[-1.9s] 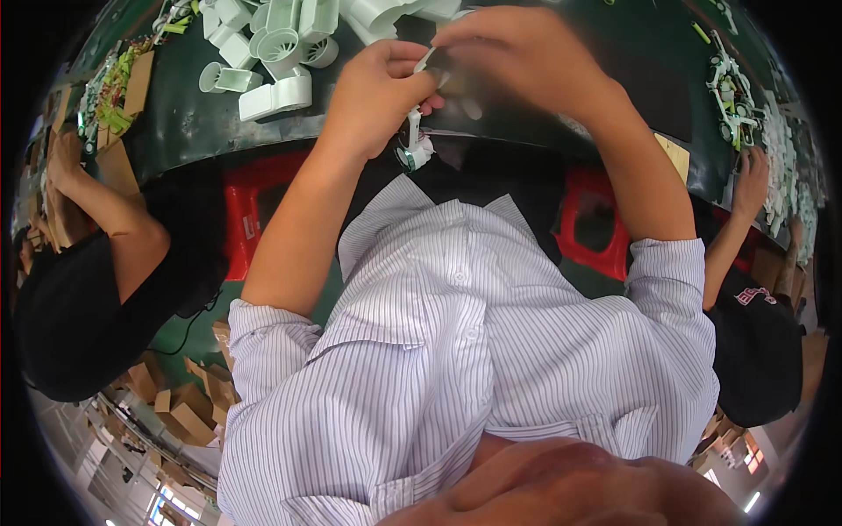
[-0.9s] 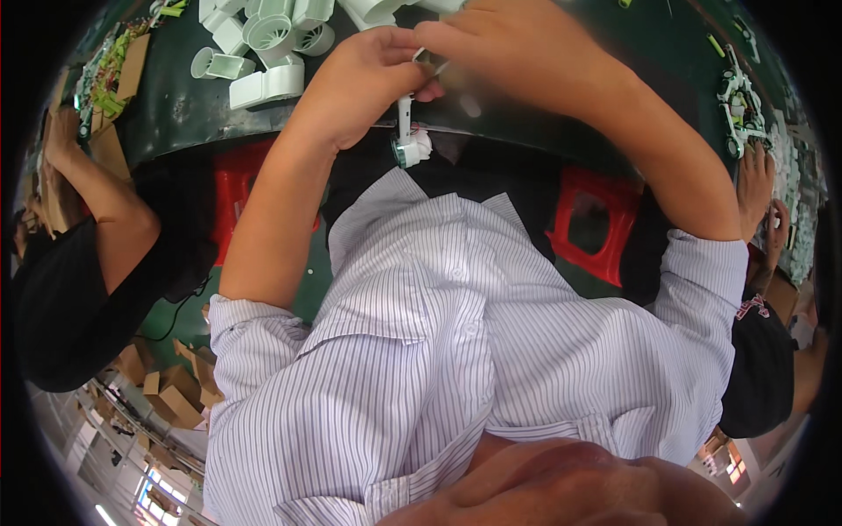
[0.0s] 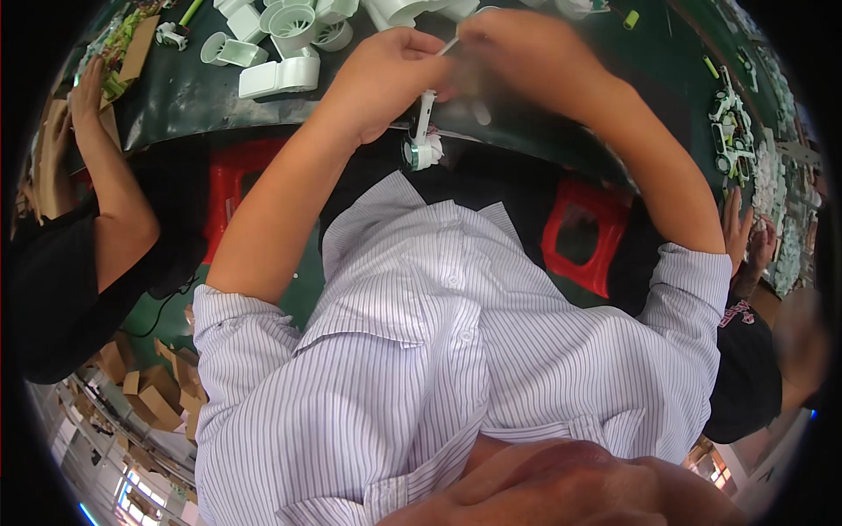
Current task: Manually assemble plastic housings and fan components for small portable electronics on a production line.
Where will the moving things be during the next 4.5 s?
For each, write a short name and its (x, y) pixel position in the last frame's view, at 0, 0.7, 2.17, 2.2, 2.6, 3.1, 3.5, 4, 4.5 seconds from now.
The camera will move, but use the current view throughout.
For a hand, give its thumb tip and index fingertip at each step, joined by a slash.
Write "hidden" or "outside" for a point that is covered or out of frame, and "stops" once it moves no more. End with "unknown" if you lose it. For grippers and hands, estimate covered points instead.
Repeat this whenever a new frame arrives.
mint green fan housing: (458, 39) (457, 48) (459, 45) (461, 42) (465, 41) (475, 32) (471, 36) (462, 27) (470, 23)
fan motor and faceplate assembly: (424, 135) (424, 138) (424, 136) (426, 135) (422, 130) (432, 139) (447, 143) (439, 138) (438, 134)
left hand: (450, 65)/(442, 55) (448, 71)/(434, 51) (452, 77)/(447, 58) (452, 77)/(445, 58) (443, 59)/(447, 43) (464, 64)/(466, 46) (472, 71)/(456, 46) (456, 47)/(455, 26) (465, 44)/(467, 28)
right hand: (483, 47)/(484, 35) (483, 39)/(470, 24) (491, 35)/(494, 19) (495, 24)/(500, 8) (497, 45)/(492, 18) (513, 35)/outside (509, 37)/outside (499, 25)/outside (507, 18)/outside

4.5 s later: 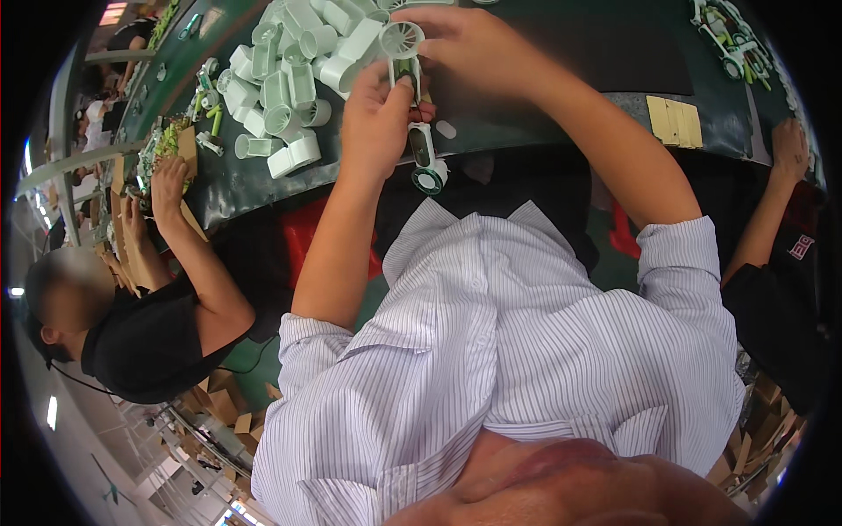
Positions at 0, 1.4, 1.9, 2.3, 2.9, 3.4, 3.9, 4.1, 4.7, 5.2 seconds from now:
mint green fan housing: (403, 60) (372, 39) (386, 49) (392, 45) (408, 46) (410, 53) (400, 59) (425, 64) (447, 61) (445, 63)
fan motor and faceplate assembly: (425, 160) (496, 37) (477, 26) (469, 26) (440, 34) (437, 44) (417, 69) (429, 81) (438, 86) (437, 84)
left hand: (409, 79)/(411, 62) (362, 53)/(382, 30) (398, 65)/(397, 34) (406, 66)/(404, 36) (424, 70)/(417, 42) (431, 77)/(424, 47) (401, 50)/(406, 31) (398, 81)/(419, 26) (436, 105)/(428, 37) (439, 93)/(424, 31)
right hand: (421, 43)/(396, 20) (474, 65)/(469, 33) (456, 63)/(456, 30) (456, 63)/(454, 30) (453, 73)/(462, 40) (451, 80)/(461, 48) (446, 82)/(439, 40) (459, 101)/(448, 56) (487, 111)/(466, 36) (485, 94)/(462, 44)

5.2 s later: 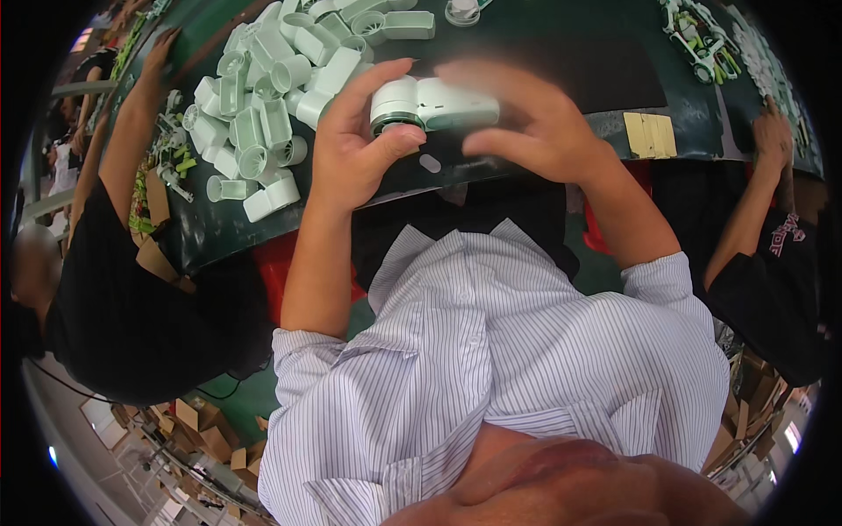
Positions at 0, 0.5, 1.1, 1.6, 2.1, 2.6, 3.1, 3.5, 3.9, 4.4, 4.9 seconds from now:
mint green fan housing: (432, 101) (432, 99) (426, 101) (426, 101) (437, 106) (428, 108) (450, 122) (455, 114) hidden hidden hidden
fan motor and faceplate assembly: (424, 125) (430, 122) (425, 130) (423, 129) (431, 131) (418, 132) (443, 138) (473, 115) hidden hidden hidden
mint green fan housing: (397, 25) (397, 25) (397, 25) (397, 25) (397, 25) (397, 25) (397, 25) (397, 25) (397, 25) (397, 25) (418, 23)
left hand: (428, 136)/(406, 65) (429, 128)/(402, 66) (435, 141)/(394, 81) (441, 130)/(384, 78) (441, 131)/(390, 75) (436, 142)/(405, 81) (431, 50)/(431, 116) (411, 31)/(436, 83) (382, 59)/(420, 88) (457, 115)/(457, 119) (400, 44)/(389, 1)
right hand: (473, 133)/(450, 81) (490, 113)/(473, 84) (483, 94)/(460, 95) (482, 93)/(459, 94) (484, 125)/(450, 64) (478, 129)/(451, 78) (472, 112)/(434, 162) (494, 105)/(436, 140) unknown

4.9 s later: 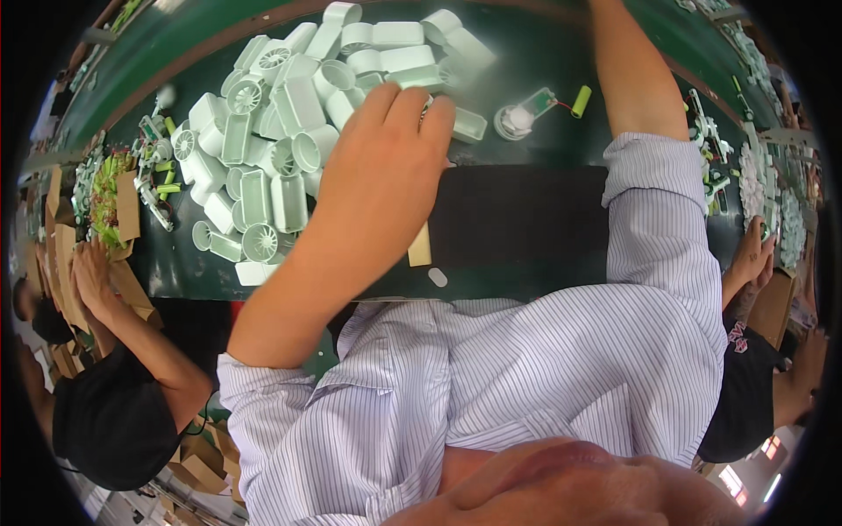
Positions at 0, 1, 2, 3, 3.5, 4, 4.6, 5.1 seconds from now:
mint green fan housing: (457, 121) (393, 79) (409, 165) (442, 202) (428, 127) (469, 134) (439, 212) (343, 215)
fan motor and faceplate assembly: (524, 114) (521, 113) (509, 246) (510, 267) (469, 259) (465, 256) (439, 305) (359, 311)
lime green battery: (580, 101) (548, 41) (479, 235) (472, 249) hidden hidden (441, 280) (350, 269)
yellow adhesive pad strip: (420, 245) (420, 245) (420, 245) (420, 245) hidden hidden hidden (411, 227)
left hand: (439, 156)/(446, 104) (471, 113)/(449, 97) (469, 204)/(462, 188) (461, 262)/(458, 200) (449, 182)/(451, 155) (481, 195)/(479, 151) (447, 280)/(433, 231) (352, 282)/(354, 256)
right hand: outside (544, 37)/(527, 35) (490, 230)/(488, 226) (492, 241)/(503, 234) (449, 211)/(465, 200) (490, 189)/(491, 149) (448, 250)/(447, 195) (433, 264)/(412, 244)

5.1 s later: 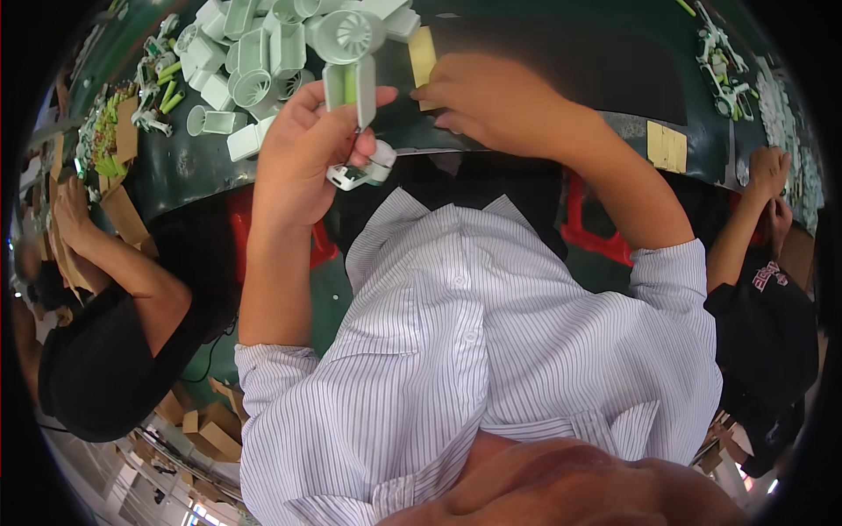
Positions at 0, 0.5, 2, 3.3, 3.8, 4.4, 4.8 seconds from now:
mint green fan housing: (350, 63) (439, 67) (480, 42) (483, 33) (487, 33) (484, 38) (482, 31)
fan motor and faceplate assembly: (363, 167) (418, 168) (455, 153) (456, 147) (455, 135) (452, 134) (452, 150)
lime green battery: (351, 85) (433, 83) hidden hidden hidden hidden (470, 72)
yellow adhesive pad strip: (424, 66) (412, 47) hidden hidden (454, 31) stops
left hand: (353, 107)/(359, 92) (434, 103)/(441, 80) (483, 69)/(467, 48) (475, 68)/(469, 51) (474, 62)/(471, 49) (471, 61)/(470, 40) (482, 54)/(487, 43)
right hand: (449, 111)/(425, 88) (464, 43)/(436, 28) (520, 48)/(491, 26) (505, 42)/(497, 38) (513, 45)/(502, 32) (501, 34)/(508, 10) (505, 23)/outside

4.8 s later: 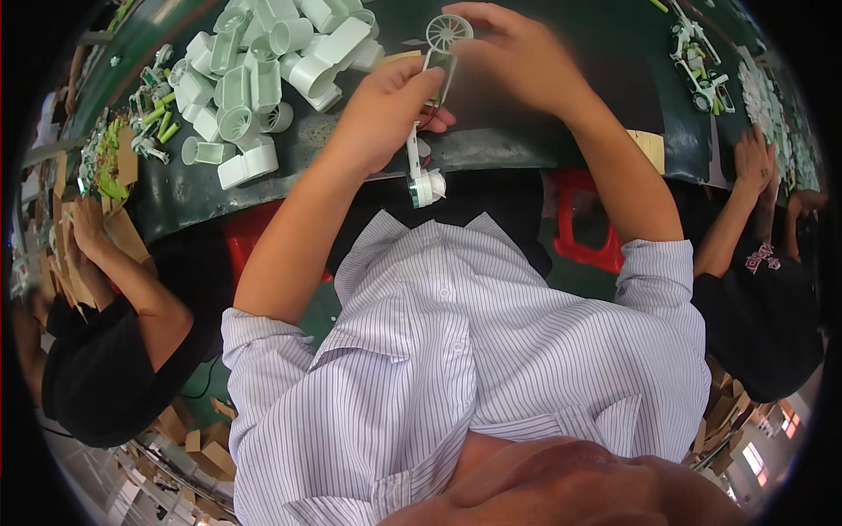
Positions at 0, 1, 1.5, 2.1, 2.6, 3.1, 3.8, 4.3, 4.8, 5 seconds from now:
mint green fan housing: (443, 54) (432, 56) (373, 25) (375, 50) (377, 67) (388, 68) (392, 68) (380, 68) (401, 74) (405, 78)
fan motor and faceplate assembly: (421, 172) (423, 173) (442, 118) (471, 66) (485, 51) (447, 55) (425, 62) (376, 93) (392, 101) (395, 107)
lime green battery: (435, 95) (428, 97) (412, 65) (411, 83) hidden hidden hidden hidden hidden hidden
left hand: (444, 77)/(452, 64) (426, 75)/(444, 64) (356, 50)/(407, 13) (384, 82)/(400, 33) (417, 95)/(414, 58) (419, 100)/(402, 52) (423, 97)/(399, 51) (363, 83)/(382, 17) (403, 113)/(382, 36) (406, 119)/(390, 48)
right hand: (463, 44)/(450, 17) (449, 39)/(430, 10) (470, 131)/(412, 171) (469, 93)/(431, 89) (468, 93)/(461, 69) (460, 93)/(455, 61) (446, 95)/(445, 69) (432, 106)/(419, 56) (446, 114)/(442, 53) (450, 117)/(442, 56)

